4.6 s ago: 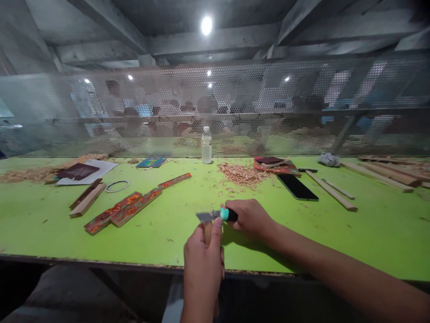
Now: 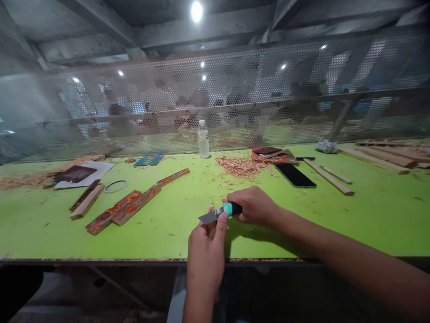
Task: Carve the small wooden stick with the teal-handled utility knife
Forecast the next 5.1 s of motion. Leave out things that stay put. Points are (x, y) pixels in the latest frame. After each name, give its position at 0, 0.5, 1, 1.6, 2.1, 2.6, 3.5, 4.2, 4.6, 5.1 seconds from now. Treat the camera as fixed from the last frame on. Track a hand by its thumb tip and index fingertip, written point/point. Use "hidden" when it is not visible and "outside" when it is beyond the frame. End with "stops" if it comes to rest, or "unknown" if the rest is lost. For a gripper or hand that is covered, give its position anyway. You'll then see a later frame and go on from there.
teal and black utility knife: (227, 209) (234, 193) (228, 211) (232, 191) (228, 211) (230, 188) (228, 210) (231, 207) (228, 208) (231, 205)
left hand: (226, 212)/(226, 225) (224, 213)/(217, 238) (229, 214)/(229, 216) (220, 213)/(222, 212) (219, 214)/(218, 211) (215, 213)/(219, 216) (220, 215)/(220, 219) (221, 214)/(222, 226) (219, 214)/(222, 220) (216, 214)/(219, 224)
right hand: (232, 210)/(233, 212) (235, 198)/(240, 199) (236, 212)/(238, 214) (235, 195)/(238, 198) (234, 212)/(236, 214) (235, 194)/(241, 199) (235, 213)/(238, 214) (236, 210)/(240, 211) (235, 207)/(237, 208) (235, 209)/(238, 212)

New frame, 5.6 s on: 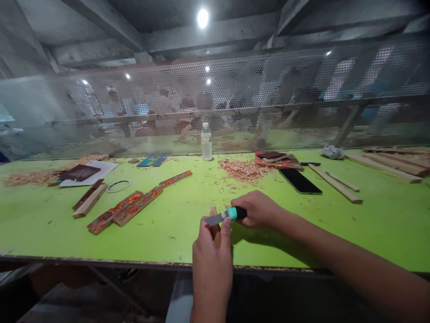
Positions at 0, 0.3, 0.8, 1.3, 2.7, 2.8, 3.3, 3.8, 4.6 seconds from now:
teal and black utility knife: (231, 214) (230, 197) (231, 213) (237, 198) (231, 212) (230, 204) (232, 202) (229, 216) (236, 193)
left hand: (223, 219)/(221, 217) (221, 217)/(224, 230) (223, 218)/(223, 227) (225, 217)/(225, 236) (229, 217)/(229, 240) (227, 217)/(226, 245) (222, 220)/(222, 245) (231, 221)/(227, 239) (227, 219)/(220, 246)
right hand: (239, 216)/(240, 218) (237, 202)/(239, 206) (239, 217)/(240, 218) (240, 202)/(244, 205) (233, 211)/(238, 215) (235, 206)/(238, 209) (235, 209)/(237, 211) (236, 220)/(239, 221) (236, 199)/(239, 203)

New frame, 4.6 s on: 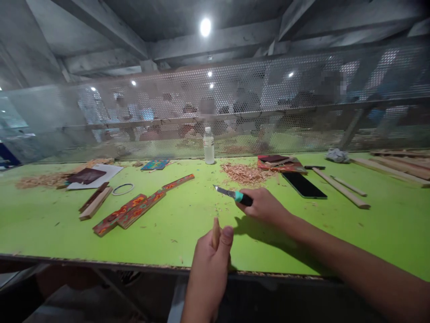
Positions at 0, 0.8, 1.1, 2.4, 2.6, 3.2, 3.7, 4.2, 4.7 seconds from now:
teal and black utility knife: (239, 196) (232, 204) (242, 189) (237, 196) (234, 205) (231, 214) (230, 220) (228, 208) (231, 220)
left hand: (229, 223)/(222, 250) (225, 222)/(231, 240) (227, 222)/(227, 245) (230, 230)/(226, 252) (226, 225)/(226, 248) (227, 229)/(224, 238) (228, 227)/(225, 232) (223, 226)/(223, 248) (231, 227)/(226, 232)
right hand: (239, 203)/(242, 207) (241, 209)/(244, 211) (233, 197)/(244, 201) (230, 206)/(233, 204) (227, 215)/(235, 215) (228, 223)/(238, 222) (238, 222)/(242, 224) (227, 212)/(235, 211) (239, 222)/(243, 224)

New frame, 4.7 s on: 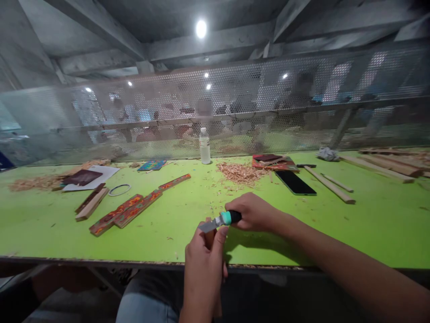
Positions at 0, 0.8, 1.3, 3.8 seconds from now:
teal and black utility knife: (226, 218) (227, 205) (225, 222) (222, 225)
left hand: (224, 224)/(220, 229) (220, 222)/(215, 246) (225, 227)/(220, 247) unknown
right hand: (233, 220)/(236, 221) (226, 209)/(235, 210) (228, 220)/(234, 223) (222, 220)/(230, 224)

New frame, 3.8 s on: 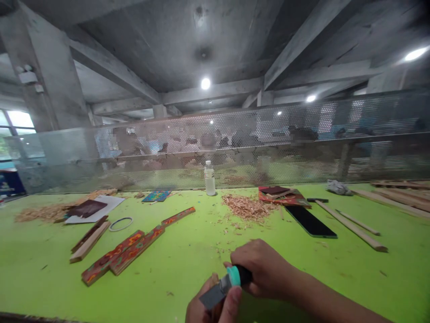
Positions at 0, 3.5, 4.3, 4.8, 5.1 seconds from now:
teal and black utility knife: (233, 276) (260, 223) (248, 212) (244, 209) (235, 217)
right hand: (232, 268)/(243, 275) (233, 222)/(246, 238) unknown

